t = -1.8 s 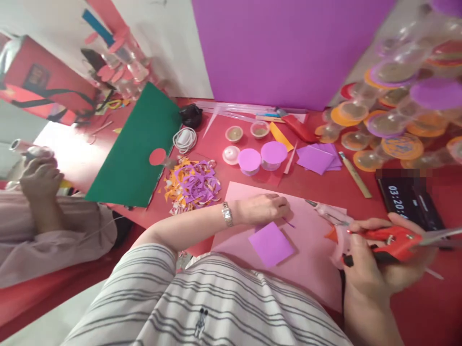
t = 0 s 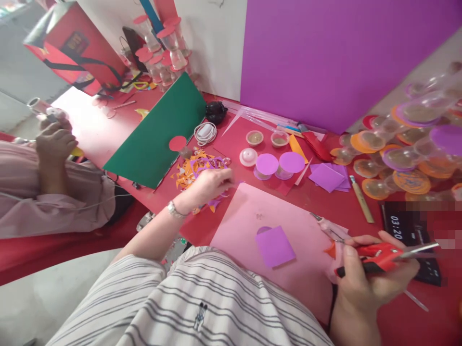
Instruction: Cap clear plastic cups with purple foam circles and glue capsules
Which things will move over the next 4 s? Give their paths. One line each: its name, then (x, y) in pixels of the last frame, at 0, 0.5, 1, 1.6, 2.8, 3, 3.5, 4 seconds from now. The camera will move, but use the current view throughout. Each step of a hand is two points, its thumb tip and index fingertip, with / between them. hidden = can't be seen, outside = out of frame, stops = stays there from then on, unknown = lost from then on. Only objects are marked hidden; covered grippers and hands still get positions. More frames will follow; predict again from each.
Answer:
red-handled scissors: (386, 257) (375, 255) (356, 241) (363, 282) (371, 320) stops
clear plastic cup hourglass with purple foam ends: (274, 246) (274, 246) (274, 246) (273, 239) (275, 216) (275, 215) (285, 217) (275, 216)
left hand: (231, 184)/(232, 186) (189, 168)/(195, 169) (230, 196)/(235, 190) (266, 242)/(280, 232) (263, 208)/(271, 200) (262, 201)/(269, 201) (263, 202)/(275, 198) (268, 237)/(290, 205)
right hand: (342, 242)/(377, 235) (335, 239)/(369, 231) (323, 235)/(351, 222) (348, 278)/(370, 262) (269, 236)/(280, 210) (273, 235)/(280, 210) (301, 219)/(298, 211) unknown

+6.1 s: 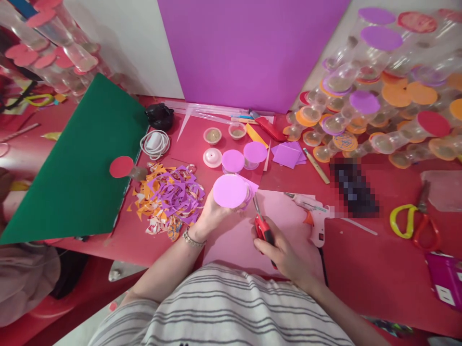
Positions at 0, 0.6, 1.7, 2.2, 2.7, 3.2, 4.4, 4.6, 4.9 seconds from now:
clear plastic cup hourglass with purple foam ends: (233, 191) (238, 197) (238, 200) (240, 205) (241, 208) (241, 212) (239, 218) (239, 219) (239, 210)
left hand: (246, 203)/(240, 184) (246, 207)/(233, 188) (252, 209)/(238, 190) (252, 213)/(241, 192) (250, 222)/(242, 196) (248, 227)/(246, 198) (245, 230)/(247, 203) (244, 229)/(248, 205) (244, 220)/(248, 194)

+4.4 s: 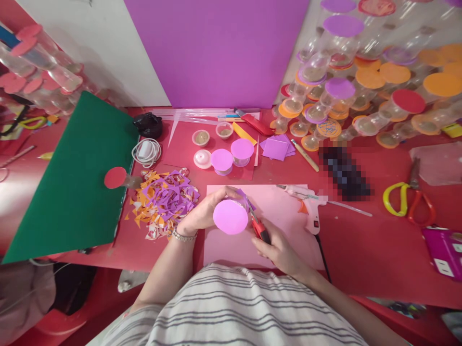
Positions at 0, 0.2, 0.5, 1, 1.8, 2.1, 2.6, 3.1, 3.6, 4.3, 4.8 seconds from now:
clear plastic cup hourglass with purple foam ends: (232, 214) (232, 215) (231, 207) (232, 205) (233, 209) (233, 210) (233, 211) (234, 213) (233, 209) stops
left hand: (238, 225)/(239, 200) (237, 224)/(240, 201) (237, 216)/(239, 190) (236, 213)/(235, 192) (238, 219)/(238, 196) (239, 219)/(239, 197) (238, 215)/(243, 197) (242, 220)/(245, 199) (241, 221)/(242, 196) (241, 222)/(237, 199) (239, 223)/(236, 198)

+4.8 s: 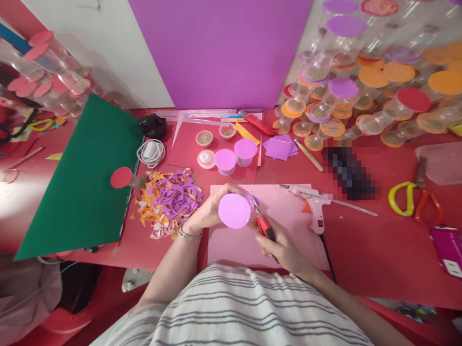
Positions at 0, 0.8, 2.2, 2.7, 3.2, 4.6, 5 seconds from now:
clear plastic cup hourglass with purple foam ends: (236, 209) (235, 218) (236, 210) (236, 212) (236, 214) (238, 208) (238, 212)

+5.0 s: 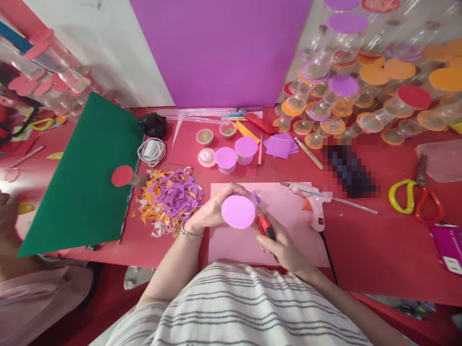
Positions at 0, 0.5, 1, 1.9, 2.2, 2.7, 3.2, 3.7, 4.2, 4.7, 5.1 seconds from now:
clear plastic cup hourglass with purple foam ends: (239, 210) (239, 213) (236, 210) (236, 211) (236, 214) (238, 200) (239, 206) (239, 210) (238, 198) stops
left hand: (246, 226)/(245, 197) (244, 230)/(245, 200) (240, 231)/(246, 199) (238, 230)/(240, 198) (237, 232)/(242, 200) (242, 217)/(241, 189) (245, 218)/(242, 194) (244, 224)/(243, 198) (246, 212)/(241, 184) (249, 213)/(244, 186) (249, 214)/(242, 187)

